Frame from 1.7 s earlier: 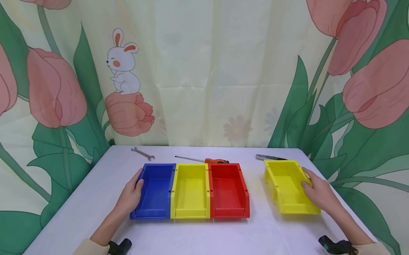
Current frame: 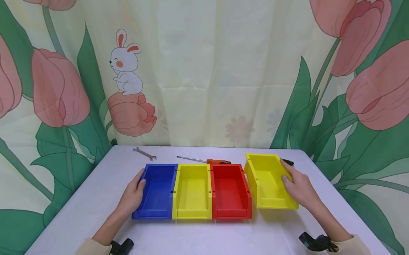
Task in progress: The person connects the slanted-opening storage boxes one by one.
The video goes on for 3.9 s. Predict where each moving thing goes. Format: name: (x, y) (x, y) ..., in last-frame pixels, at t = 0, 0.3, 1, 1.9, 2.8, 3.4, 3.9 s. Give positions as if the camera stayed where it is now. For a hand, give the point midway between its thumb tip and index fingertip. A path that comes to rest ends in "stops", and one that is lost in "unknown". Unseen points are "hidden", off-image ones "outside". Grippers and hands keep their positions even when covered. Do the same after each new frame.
right hand: (285, 169) (284, 170) (279, 170) (252, 170) (251, 171) (250, 173) (249, 176)

